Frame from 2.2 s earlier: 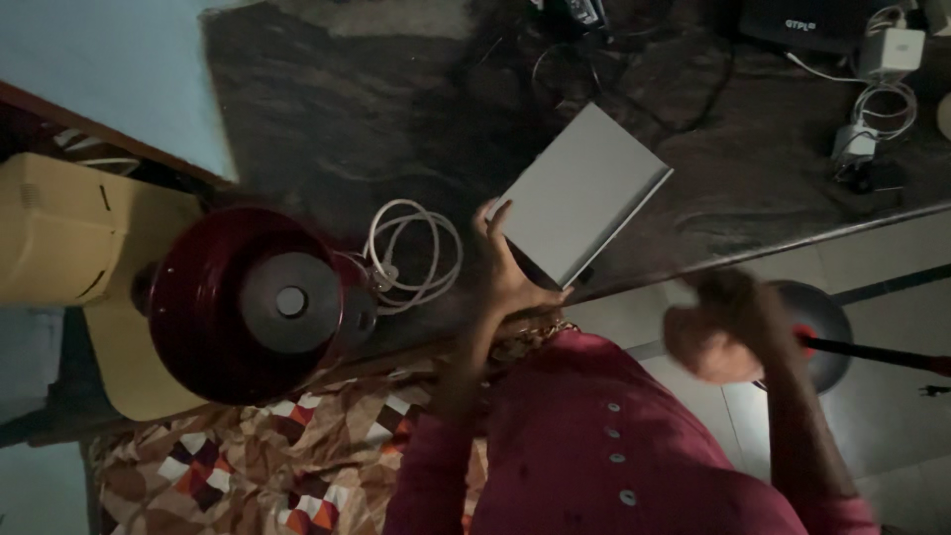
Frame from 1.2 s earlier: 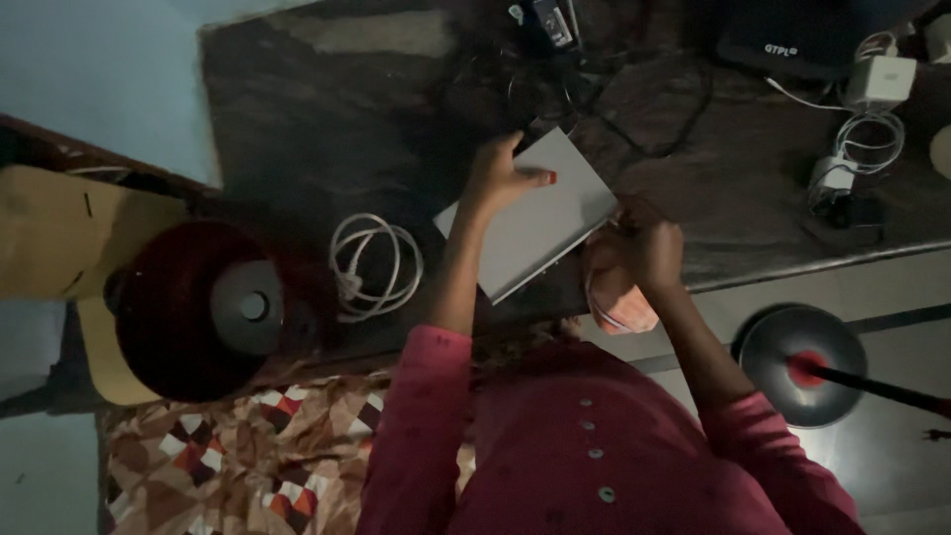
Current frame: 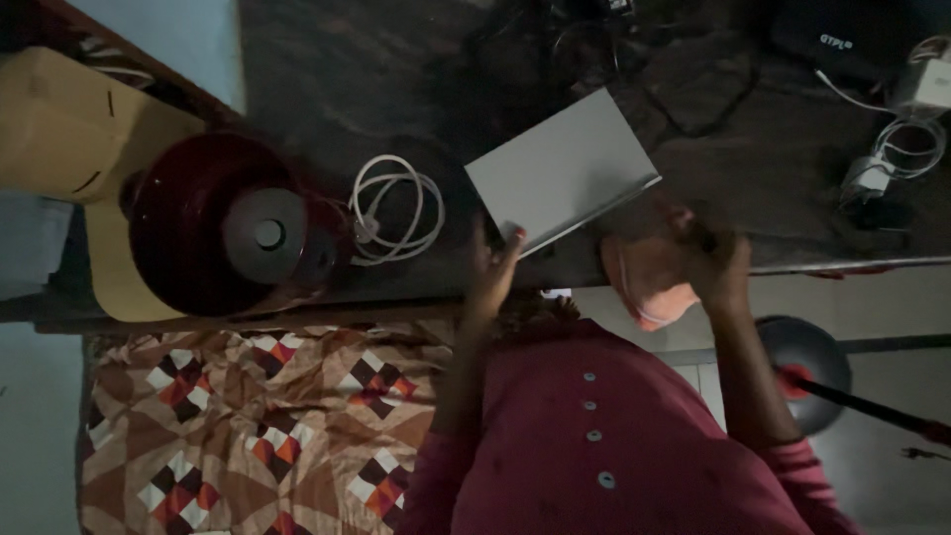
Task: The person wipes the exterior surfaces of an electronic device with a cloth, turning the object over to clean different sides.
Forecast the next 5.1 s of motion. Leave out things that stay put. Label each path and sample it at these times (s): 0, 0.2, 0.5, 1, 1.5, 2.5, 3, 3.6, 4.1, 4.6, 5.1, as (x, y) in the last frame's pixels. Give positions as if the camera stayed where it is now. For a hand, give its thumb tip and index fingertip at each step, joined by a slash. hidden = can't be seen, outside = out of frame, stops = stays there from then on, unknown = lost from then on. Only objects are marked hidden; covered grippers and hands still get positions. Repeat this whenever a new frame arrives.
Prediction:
grey box-shaped voltage stabilizer: (563, 174) (571, 178) (585, 172) (581, 164) (572, 150) (572, 150) (569, 160) (570, 164) (567, 162) (557, 151) (553, 137)
orange striped cloth: (649, 279) (645, 275) (612, 279) (659, 271) (607, 208) (675, 266) (702, 294) (704, 292) (690, 302) (604, 212) (520, 233)
left hand: (518, 241)/(490, 209) (529, 243)/(511, 221) (565, 255)/(538, 225) (573, 257)/(529, 212) (590, 252)/(527, 183) (598, 280)/(599, 232) (556, 264)/(500, 185) (546, 253)/(503, 190) (531, 250)/(495, 177) (497, 212)/(475, 152) (484, 186)/(466, 139)
right hand: (673, 232)/(676, 218) (646, 234)/(666, 219) (625, 218)/(636, 208) (668, 249)/(657, 225) (639, 232)/(640, 194) (673, 224)/(696, 201) (708, 256)/(729, 252) (707, 258)/(728, 242) (719, 255)/(721, 240) (646, 185)/(611, 180) (560, 191)/(526, 186)

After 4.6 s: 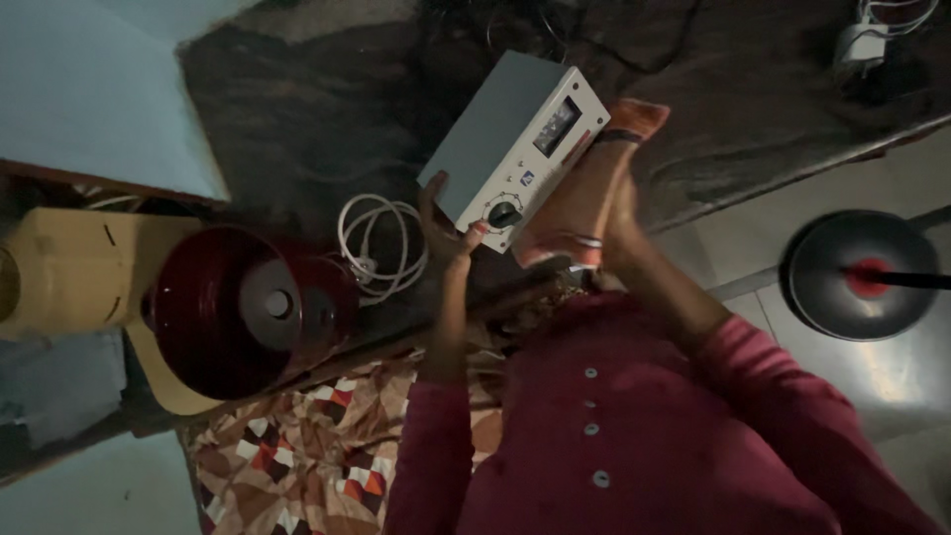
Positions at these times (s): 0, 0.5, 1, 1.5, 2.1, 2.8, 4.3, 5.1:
grey box-shaped voltage stabilizer: (514, 152) (509, 137) (499, 127) (469, 112) (480, 100) (415, 127) (454, 123) (456, 118)
orange striped cloth: (588, 190) (514, 236) (548, 162) (496, 206) (498, 200) (496, 201) (507, 127) (517, 130)
left hand: (478, 227)/(442, 175) (459, 206)/(432, 164) (441, 193)/(433, 172) (416, 175)/(416, 165) (479, 192)/(406, 120) (440, 193)/(362, 162) (453, 186)/(384, 133) (445, 181)/(393, 112)
right hand: (621, 151)/(587, 156) (540, 183)/(507, 188) (565, 113)/(518, 125) (501, 168)/(473, 168) (492, 176)/(474, 169) (507, 174)/(500, 181) (464, 170)/(489, 110) (477, 134)/(485, 109)

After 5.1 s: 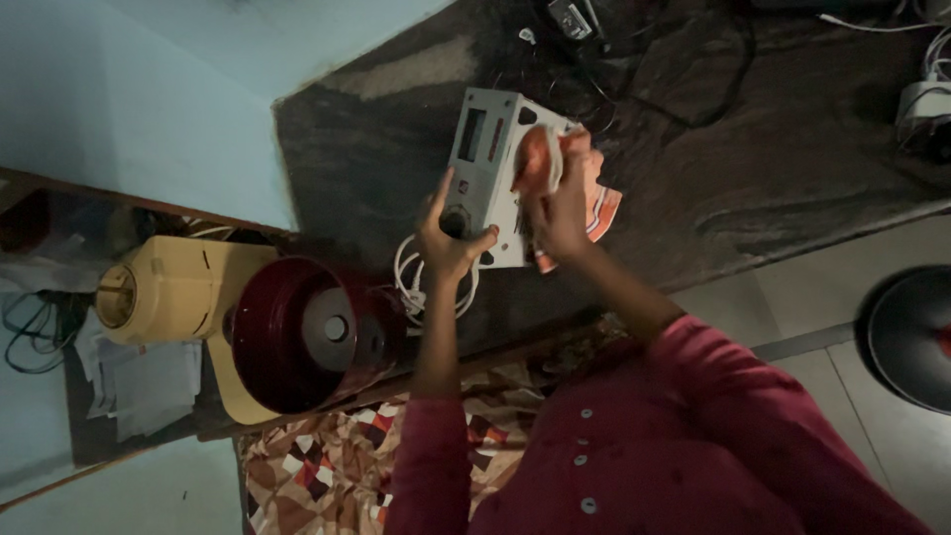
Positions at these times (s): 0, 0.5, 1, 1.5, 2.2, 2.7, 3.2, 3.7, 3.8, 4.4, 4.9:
grey box-shaped voltage stabilizer: (505, 175) (498, 177) (496, 175) (498, 175) (495, 177) (495, 179) (488, 172) (478, 173) (483, 178) stops
orange striped cloth: (563, 186) (562, 158) (557, 211) (559, 219) (543, 210) (547, 174) (535, 232) (539, 224) (542, 226) (543, 225) (554, 225)
left hand: (493, 231)/(450, 169) (493, 234)/(445, 177) (489, 231)/(436, 177) (487, 234)/(436, 176) (486, 237)/(437, 178) (490, 238)/(441, 183) (487, 232)/(434, 188) (496, 241)/(433, 193) (495, 240)/(437, 192) (502, 232)/(439, 188) (503, 204)/(452, 196)
right hand: (525, 189)/(534, 167) (537, 158)/(540, 141) (529, 205)/(526, 194) (529, 224)/(527, 211) (510, 224)/(511, 206) (510, 189)/(511, 161) (496, 261)/(489, 240) (506, 256)/(504, 231) (505, 254)/(508, 227) (506, 249)/(503, 227) (535, 226)/(529, 208)

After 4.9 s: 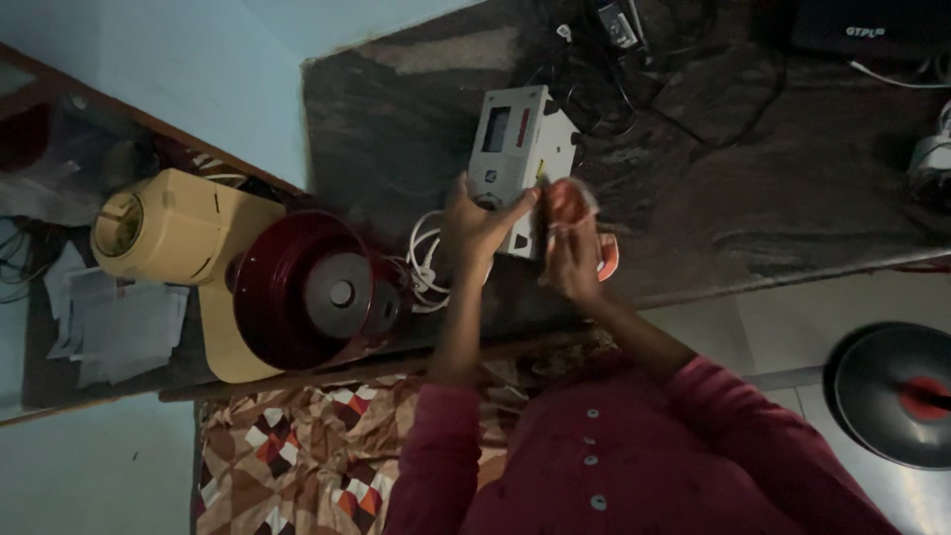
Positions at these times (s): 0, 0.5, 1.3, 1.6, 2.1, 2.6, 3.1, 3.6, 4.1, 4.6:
orange striped cloth: (576, 226) (568, 232) (565, 239) (562, 218) (559, 179) (551, 216) (561, 171) (548, 224) (569, 173) (567, 182)
left hand: (537, 195)/(482, 180) (536, 203)/(491, 180) (520, 187)/(484, 180) (496, 184)/(481, 191) (491, 179)/(473, 180) (481, 182)/(469, 194) (485, 182)/(460, 180) (482, 181)/(458, 180) (488, 181)/(461, 177) (490, 179)/(456, 175)
right hand: (557, 224)/(555, 205) (535, 246)/(533, 215) (544, 273)/(531, 249) (540, 247)/(528, 217) (544, 195)/(528, 181) (531, 244)/(518, 221) (543, 180)/(529, 165) (531, 252)/(511, 233) (550, 166)/(540, 151) (557, 159)/(548, 159)

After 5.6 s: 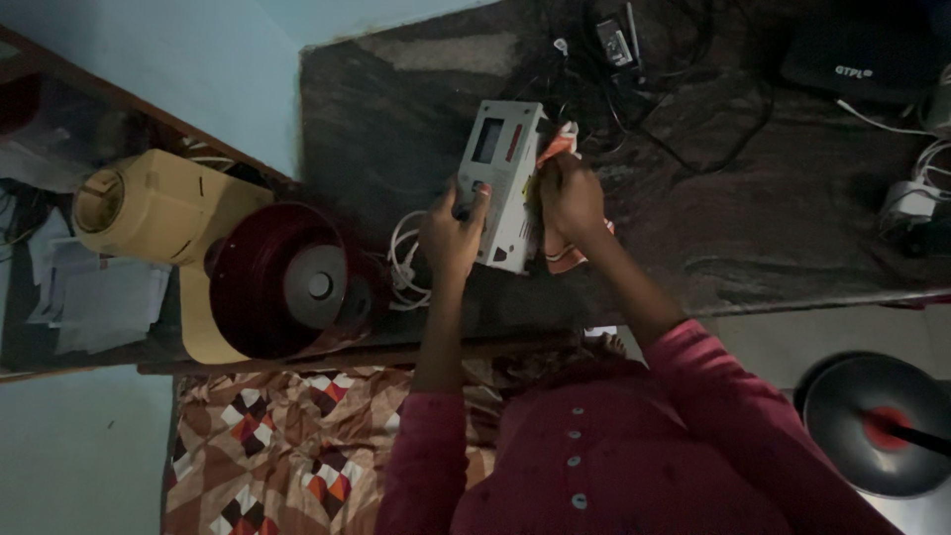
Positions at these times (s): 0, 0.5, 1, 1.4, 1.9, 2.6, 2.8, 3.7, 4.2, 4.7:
grey box-shaped voltage stabilizer: (502, 184) (508, 183) (501, 186) (500, 178) (508, 179) (505, 197) (516, 196) (521, 190) (515, 195) (527, 197)
orange striped cloth: (566, 201) (549, 264) (548, 224) (530, 261) (548, 287) (572, 266) (573, 230) (579, 226) (588, 191) (584, 216)
left hand: (488, 192)/(459, 182) (486, 192)/(458, 183) (481, 193)/(448, 183) (478, 188)/(455, 180) (518, 215)/(447, 174) (520, 239)/(454, 201) (531, 249)/(458, 203) (527, 247)/(458, 200) (534, 252)/(463, 204) (541, 251)/(468, 203)
right hand: (551, 166)/(549, 171) (528, 263)/(531, 259) (537, 195)/(535, 182) (508, 273)/(506, 263) (518, 313)/(510, 295) (582, 235)/(572, 239) (582, 201)/(571, 187) (571, 226)/(562, 221) (576, 168)/(568, 166) (560, 205)/(558, 181)

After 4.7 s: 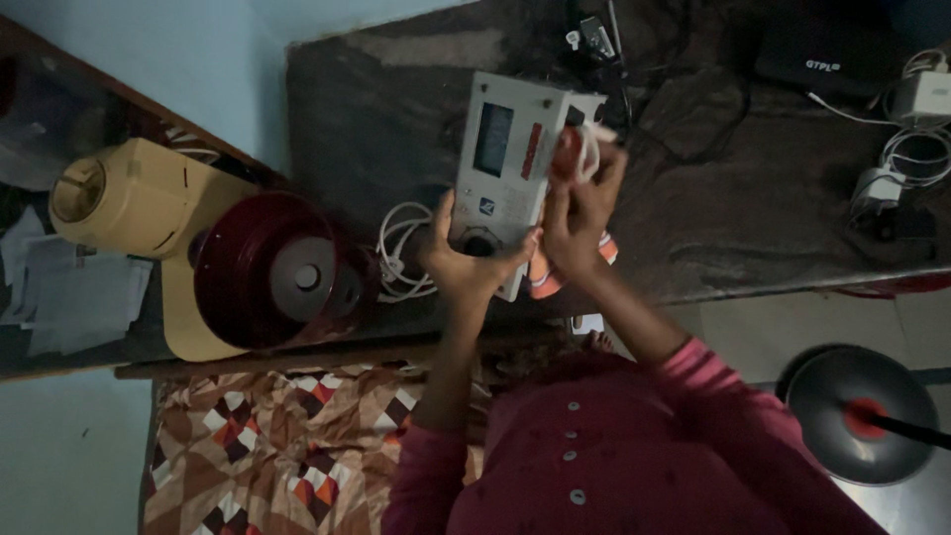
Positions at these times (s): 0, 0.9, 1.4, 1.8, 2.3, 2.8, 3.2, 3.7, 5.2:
grey box-shaped voltage stabilizer: (517, 181) (530, 178) (561, 185) (557, 196) (558, 215) (561, 238) (564, 244) (565, 248) (554, 219)
orange striped cloth: (574, 201) (581, 331) (602, 304) (594, 307) (596, 327) (696, 337) (667, 332) (704, 343) (572, 333)
left hand: (532, 235)/(459, 187) (545, 238)/(468, 182) (564, 254)/(518, 186) (555, 277)/(531, 203) (553, 289)/(537, 229) (565, 292)/(563, 271) (562, 303)/(575, 288) (564, 312)/(550, 284) (516, 142)/(514, 159)
right hand: (550, 190)/(548, 166) (574, 322)/(568, 301) (622, 218)/(603, 215) (607, 239)/(588, 241) (606, 266)/(588, 270) (677, 284)/(686, 275) (641, 273)/(658, 261) (681, 272)/(679, 248) (527, 324)/(535, 319)

